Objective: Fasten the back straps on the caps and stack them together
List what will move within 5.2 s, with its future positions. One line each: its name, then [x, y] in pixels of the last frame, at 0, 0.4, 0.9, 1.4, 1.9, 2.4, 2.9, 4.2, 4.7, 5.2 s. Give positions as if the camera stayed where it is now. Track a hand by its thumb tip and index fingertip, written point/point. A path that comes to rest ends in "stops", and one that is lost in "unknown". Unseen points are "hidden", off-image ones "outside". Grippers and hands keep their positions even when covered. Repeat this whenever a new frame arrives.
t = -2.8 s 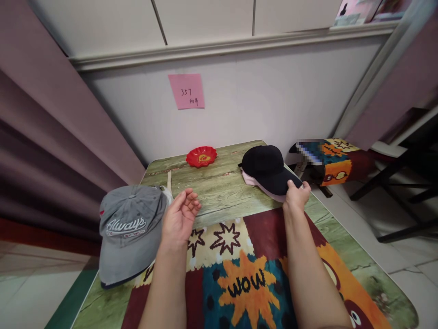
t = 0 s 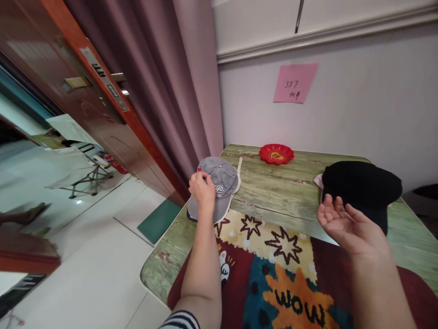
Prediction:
gray "Always" cap: [218, 186] [218, 187] [269, 190] [313, 191] [301, 192] [295, 205] [298, 210] [307, 217] [307, 217] [303, 217]
left hand: [208, 177]/[208, 178] [204, 176]/[204, 176] [251, 170]/[251, 170] [278, 182]/[277, 183] [270, 188]/[271, 190] [277, 189]/[279, 184] [280, 204]/[282, 202] [308, 201]/[310, 196] [300, 198]/[301, 191] [313, 200]/[305, 189]
right hand: [341, 209]/[341, 199] [345, 207]/[352, 199] [329, 188]/[309, 192] [350, 190]/[352, 183] [330, 193]/[328, 193] [319, 196]/[315, 199] [335, 194]/[335, 197] [312, 192]/[305, 203] [321, 192]/[315, 197] [312, 193]/[311, 207]

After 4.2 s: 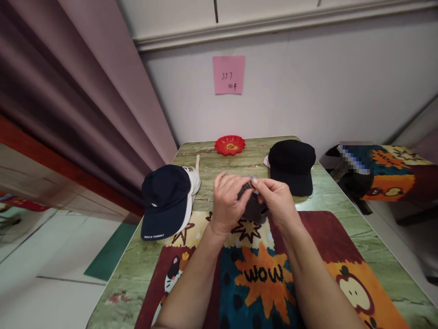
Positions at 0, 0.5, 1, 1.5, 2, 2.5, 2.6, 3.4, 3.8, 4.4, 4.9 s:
left hand: [252, 188]/[253, 183] [245, 188]/[245, 181] [253, 187]/[248, 179] [253, 190]/[250, 180] [252, 194]/[250, 184] [258, 196]/[250, 185] [256, 193]/[245, 184] [241, 186]/[233, 191] [249, 192]/[243, 190] [248, 193]/[242, 185] [253, 194]/[247, 186]
right hand: [252, 180]/[250, 191] [257, 179]/[257, 184] [252, 181]/[255, 194] [250, 185]/[255, 197] [253, 183]/[255, 191] [251, 184]/[253, 189] [250, 186]/[250, 186] [247, 196]/[244, 188] [248, 191]/[243, 188] [249, 187]/[247, 188] [255, 178]/[257, 188]

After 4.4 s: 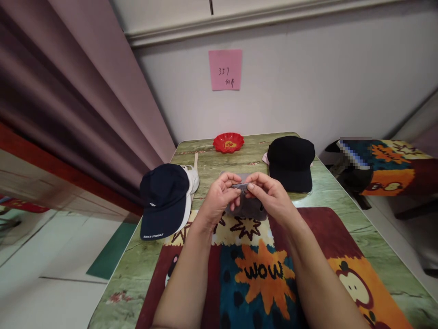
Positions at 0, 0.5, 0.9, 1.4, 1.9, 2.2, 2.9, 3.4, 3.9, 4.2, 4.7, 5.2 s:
left hand: [246, 191]/[240, 182] [252, 191]/[245, 183] [253, 191]/[246, 184] [251, 191]/[249, 183] [246, 194]/[250, 188] [247, 195]/[252, 190] [248, 197]/[254, 192] [250, 199]/[256, 196] [249, 194]/[249, 187] [244, 191]/[245, 185] [243, 184]/[239, 180] [244, 185]/[239, 190]
right hand: [247, 184]/[246, 186] [254, 176]/[256, 186] [250, 179]/[251, 184] [256, 174]/[256, 184] [249, 186]/[258, 190] [249, 188]/[258, 191] [252, 192]/[258, 194] [252, 198]/[258, 196] [244, 193]/[248, 184] [244, 194]/[242, 179] [250, 188]/[245, 181] [250, 189]/[245, 183]

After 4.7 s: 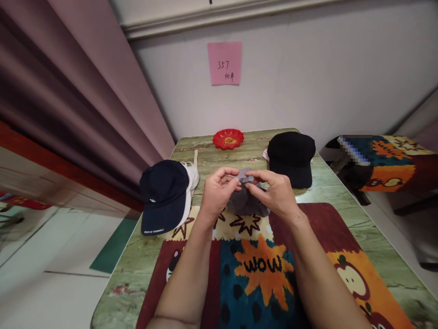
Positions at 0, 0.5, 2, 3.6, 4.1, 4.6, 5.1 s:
gray "Always" cap: [244, 197] [245, 197] [243, 199] [251, 202] [220, 188] [220, 171] [291, 155]
left hand: [242, 180]/[238, 175] [243, 181]/[238, 186] [245, 189]/[242, 181] [208, 191]/[243, 185] [179, 171]/[206, 153] [179, 165]/[200, 151] [226, 163]/[251, 169]
right hand: [249, 184]/[245, 176] [249, 185]/[244, 179] [244, 185]/[246, 191] [281, 162]/[276, 157] [256, 169]/[249, 186] [254, 174]/[252, 172] [309, 167]/[312, 167]

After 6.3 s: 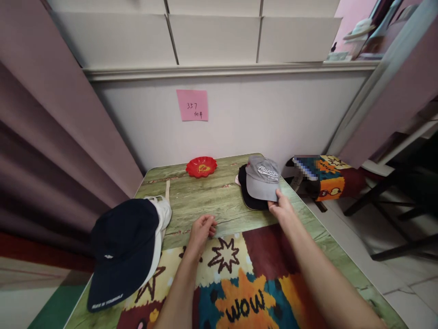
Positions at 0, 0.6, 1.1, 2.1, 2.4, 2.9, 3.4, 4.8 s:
gray "Always" cap: [263, 177] [258, 178] [264, 189] stops
navy blue cap: [125, 249] [125, 249] [125, 249] [125, 249] [134, 248] [125, 245] [216, 249] [216, 230]
left hand: [216, 215]/[215, 220] [217, 215]/[216, 220] [215, 217]/[213, 219] [182, 251]/[174, 243] [123, 238]/[113, 242] [97, 234]/[100, 241] [182, 233]/[181, 245] [204, 229]/[204, 222]
right hand: [276, 180]/[275, 179] [274, 189]/[275, 188] [276, 192]/[286, 190] [253, 206]/[278, 189] [232, 207]/[239, 196] [235, 203]/[235, 200] [229, 210]/[223, 205] [222, 232]/[225, 225]

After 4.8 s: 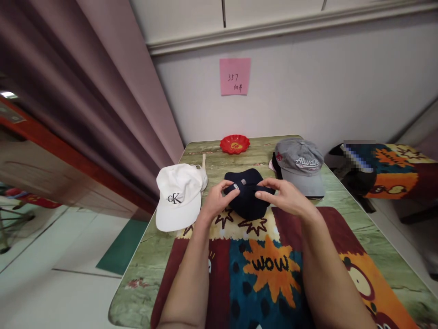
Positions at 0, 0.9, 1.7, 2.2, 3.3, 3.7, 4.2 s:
left hand: [238, 191]/[237, 186] [243, 187]/[243, 185] [239, 186]/[239, 184] [245, 197]/[243, 185] [244, 188]/[246, 185] [245, 188]/[247, 185] [245, 185]/[238, 184]
right hand: [256, 194]/[257, 190] [244, 187]/[247, 191] [251, 179]/[250, 184] [260, 174]/[258, 176] [246, 184]/[248, 189] stops

